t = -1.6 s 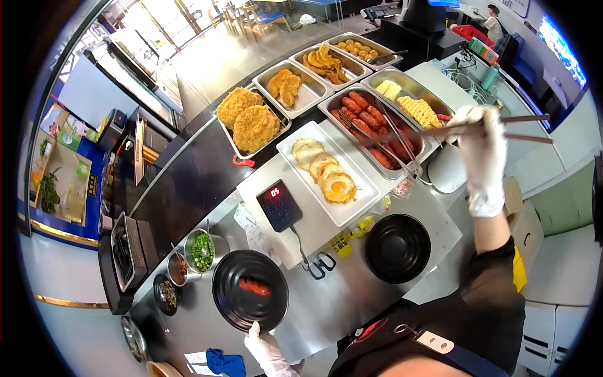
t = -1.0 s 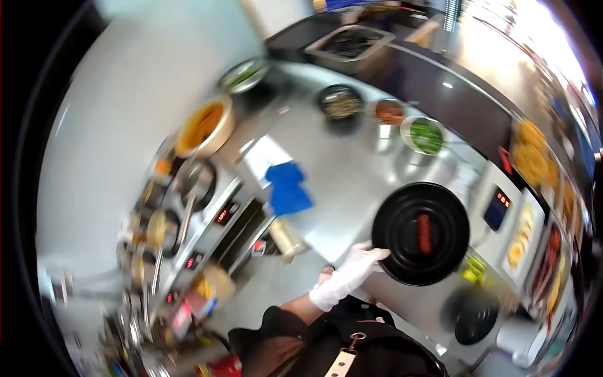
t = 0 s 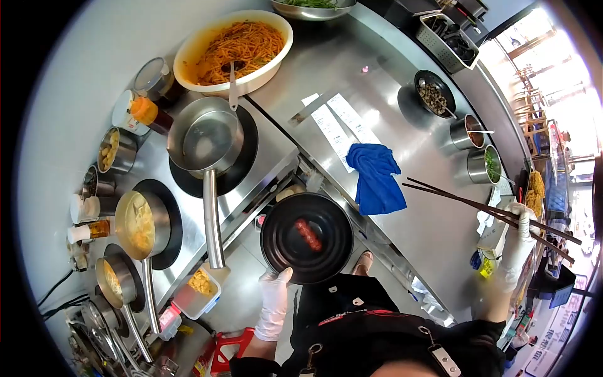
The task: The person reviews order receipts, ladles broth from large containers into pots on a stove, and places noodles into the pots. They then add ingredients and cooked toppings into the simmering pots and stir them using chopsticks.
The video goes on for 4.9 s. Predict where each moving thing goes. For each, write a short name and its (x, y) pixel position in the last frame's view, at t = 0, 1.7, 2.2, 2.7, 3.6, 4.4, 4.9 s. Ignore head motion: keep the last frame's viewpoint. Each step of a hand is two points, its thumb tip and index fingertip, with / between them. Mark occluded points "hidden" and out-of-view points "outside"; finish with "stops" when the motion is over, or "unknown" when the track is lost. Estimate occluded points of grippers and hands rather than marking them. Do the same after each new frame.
black bowl: (306, 238) (348, 218) (472, 241) (529, 265) (542, 262) (544, 255) (543, 252)
red sausage: (308, 236) (346, 219) (456, 234) (522, 259) (536, 256) (535, 246) (533, 245)
pair of long brown chopsticks: (495, 211) (502, 223) (557, 330) (551, 300) (537, 290) (542, 280) (557, 280)
small black ladle: (541, 271) (541, 271) (541, 271) (541, 271) (540, 274) (544, 275) (557, 273)
brown braised egg: hidden hidden hidden hidden hidden (544, 267) (557, 264)
left hand: (290, 270)/(289, 261) (327, 244)/(327, 237) (457, 256)/(457, 248) (527, 281)/(522, 269) (543, 270)/(541, 263) (542, 255)/(541, 251) (539, 252)/(538, 248)
right hand: (526, 213)/(515, 212) (536, 226)/(526, 225) (556, 340)/(562, 334) (550, 302)/(551, 299) (537, 282)/(537, 280) (540, 281)/(539, 283) (554, 280)/(553, 281)

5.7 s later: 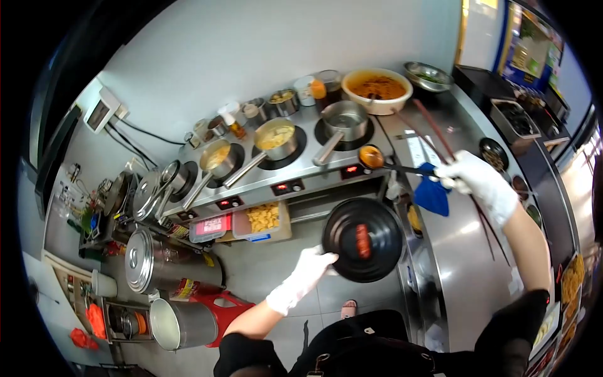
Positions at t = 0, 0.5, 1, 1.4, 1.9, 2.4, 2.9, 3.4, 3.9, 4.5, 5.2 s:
black bowl: (363, 239) (243, 231) (229, 191) (227, 144) (252, 117) (267, 107) (442, 213) (487, 280) (498, 280) stops
red sausage: (363, 241) (254, 241) (241, 205) (238, 157) (281, 136) stops
pair of long brown chopsticks: (459, 174) (288, 120) (291, 111) (266, 102) (309, 100) (363, 107) (490, 250) (496, 332) (493, 346) hidden hidden
small black ladle: (396, 167) (277, 126) (270, 117) (252, 118) (299, 108) (335, 106) (463, 224) (499, 298) (494, 296) stops
brown braised egg: (370, 156) (263, 124) (255, 128) hidden hidden hidden hidden hidden hidden hidden hidden
left hand: (338, 258)/(340, 250) (235, 253)/(234, 246) (217, 207)/(218, 204) (215, 158)/(218, 157) (243, 118)/(241, 118) (250, 119)/(252, 118) (420, 204)/(424, 204) (478, 274)/(475, 275) (493, 267)/(485, 273) (535, 355)/(534, 355) unknown
right hand: (441, 173)/(445, 180) (283, 124)/(286, 124) (275, 114)/(277, 115) (262, 107)/(267, 112) (304, 105)/(308, 110) (352, 105)/(353, 112) (479, 252)/(478, 264) (495, 320)/(491, 323) (504, 332)/(494, 335) unknown

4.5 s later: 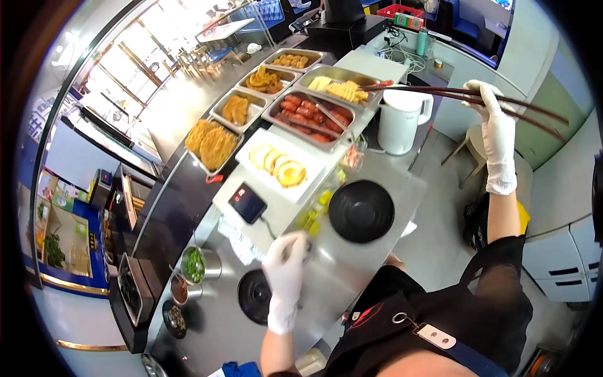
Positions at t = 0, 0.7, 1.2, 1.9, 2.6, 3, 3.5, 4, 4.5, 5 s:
pair of long brown chopsticks: (474, 96) (439, 40) (378, 86) (367, 64) outside outside outside outside hidden outside
large yellow lattice tofu skewer: (344, 90) (344, 87) (307, 89) (286, 90) outside outside hidden outside outside outside
small yellow tofu skewer: hidden hidden hidden (324, 42) outside outside outside outside stops
left hand: (301, 240)/(301, 237) (366, 96)/(363, 103) (332, 99)/(334, 104) (330, 96)/(331, 100) outside outside outside outside outside outside
right hand: (483, 88)/(470, 85) (437, 40)/(432, 42) (360, 93)/(360, 89) (346, 65)/(353, 68) outside outside outside outside unknown

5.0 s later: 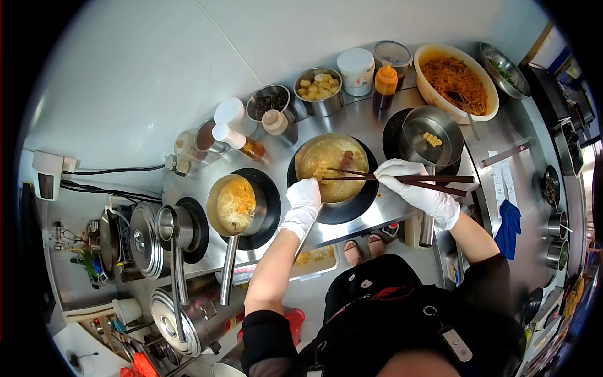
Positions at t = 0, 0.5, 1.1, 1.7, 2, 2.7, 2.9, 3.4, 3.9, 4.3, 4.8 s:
pair of long brown chopsticks: (396, 179) (397, 177) (413, 158) (390, 162) (416, 161) (401, 185) (400, 190) (383, 185) (385, 180) (390, 190) (387, 193)
large yellow lattice tofu skewer: (322, 172) (329, 172) (326, 176) (324, 177) (325, 173) (322, 183) (323, 178) (324, 177) (327, 187) stops
left hand: (312, 187)/(312, 191) (317, 186)/(316, 190) (316, 191)/(316, 194) (315, 193)/(315, 196) (314, 199)/(313, 199) (310, 196)/(306, 196) (311, 194)/(308, 194) (308, 197)/(304, 198) (294, 205)/(290, 204) (297, 204)/(295, 204) (300, 203)/(298, 202)
right hand: (383, 182)/(381, 178) (381, 181)/(378, 179) (392, 159)/(393, 160) (375, 170)/(375, 166) (390, 167)/(390, 165) (378, 192)/(377, 188) (381, 197)/(380, 192) (372, 194)/(369, 193) (375, 182)/(371, 181) (380, 202)/(375, 195) (372, 198)/(369, 196)

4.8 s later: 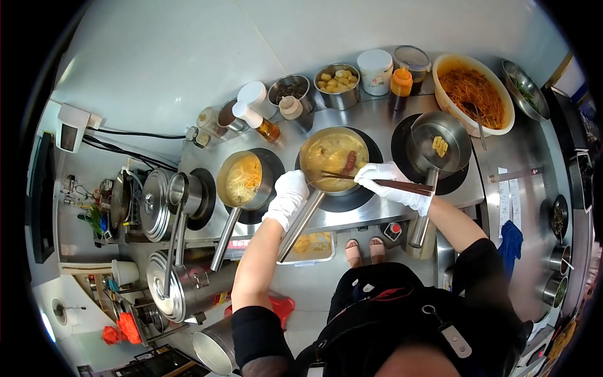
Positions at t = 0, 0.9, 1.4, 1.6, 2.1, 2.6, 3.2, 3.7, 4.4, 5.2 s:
pair of long brown chopsticks: (379, 182) (387, 178) (411, 169) (409, 173) (465, 164) (458, 106) (394, 129) (344, 142) (368, 189) (402, 164)
large yellow lattice tofu skewer: (328, 175) (333, 167) (337, 161) (356, 156) (389, 158) (397, 148) (371, 154) (322, 156) (328, 157) (331, 152)
small yellow tofu skewer: (440, 146) (440, 146) (440, 146) (440, 146) (440, 146) (440, 146) (424, 166) (399, 195) (321, 178) (321, 178)
left hand: (301, 184)/(300, 183) (276, 181)/(273, 182) (247, 196)/(246, 201) (279, 211)/(280, 217) (444, 254)/(447, 254) (480, 218)/(478, 224) (451, 164)/(453, 167) (405, 236)/(409, 240) (326, 207)/(328, 210) (321, 203)/(323, 206)
right hand: (363, 184)/(362, 182) (376, 178)/(372, 177) (393, 177)/(387, 170) (390, 179)/(383, 173) (457, 157)/(449, 158) (444, 112)/(442, 113) (385, 140)/(385, 139) (337, 154)/(336, 149) (368, 200)/(360, 193) (390, 168)/(386, 163)

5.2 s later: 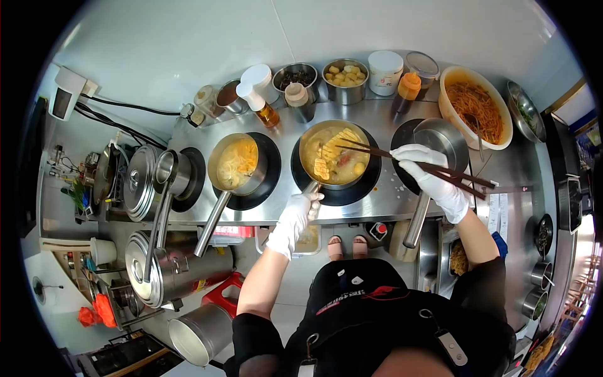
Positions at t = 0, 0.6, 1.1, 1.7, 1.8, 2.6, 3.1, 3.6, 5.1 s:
pair of long brown chopsticks: (413, 163) (393, 166) (396, 175) (393, 177) (392, 176) (383, 171) (389, 165) (385, 158) (412, 167)
small yellow tofu skewer: (321, 169) (324, 159) (327, 167) (326, 169) (328, 168) (324, 166) (326, 168) (328, 157) (343, 158)
left hand: (319, 195)/(321, 198) (313, 175)/(310, 177) (314, 171)/(311, 172) (309, 174)/(306, 177) (312, 172)/(309, 176) (308, 172)/(304, 174) (304, 172)/(300, 176) (312, 170)/(311, 171) (246, 201)/(244, 201)
right hand: (401, 166)/(397, 160) (384, 165)/(379, 164) (387, 172)/(384, 171) (383, 173)/(381, 170) (382, 173)/(379, 171) (374, 175)/(371, 172) (381, 163)/(377, 163) (370, 159)/(365, 158) (403, 169)/(399, 166)

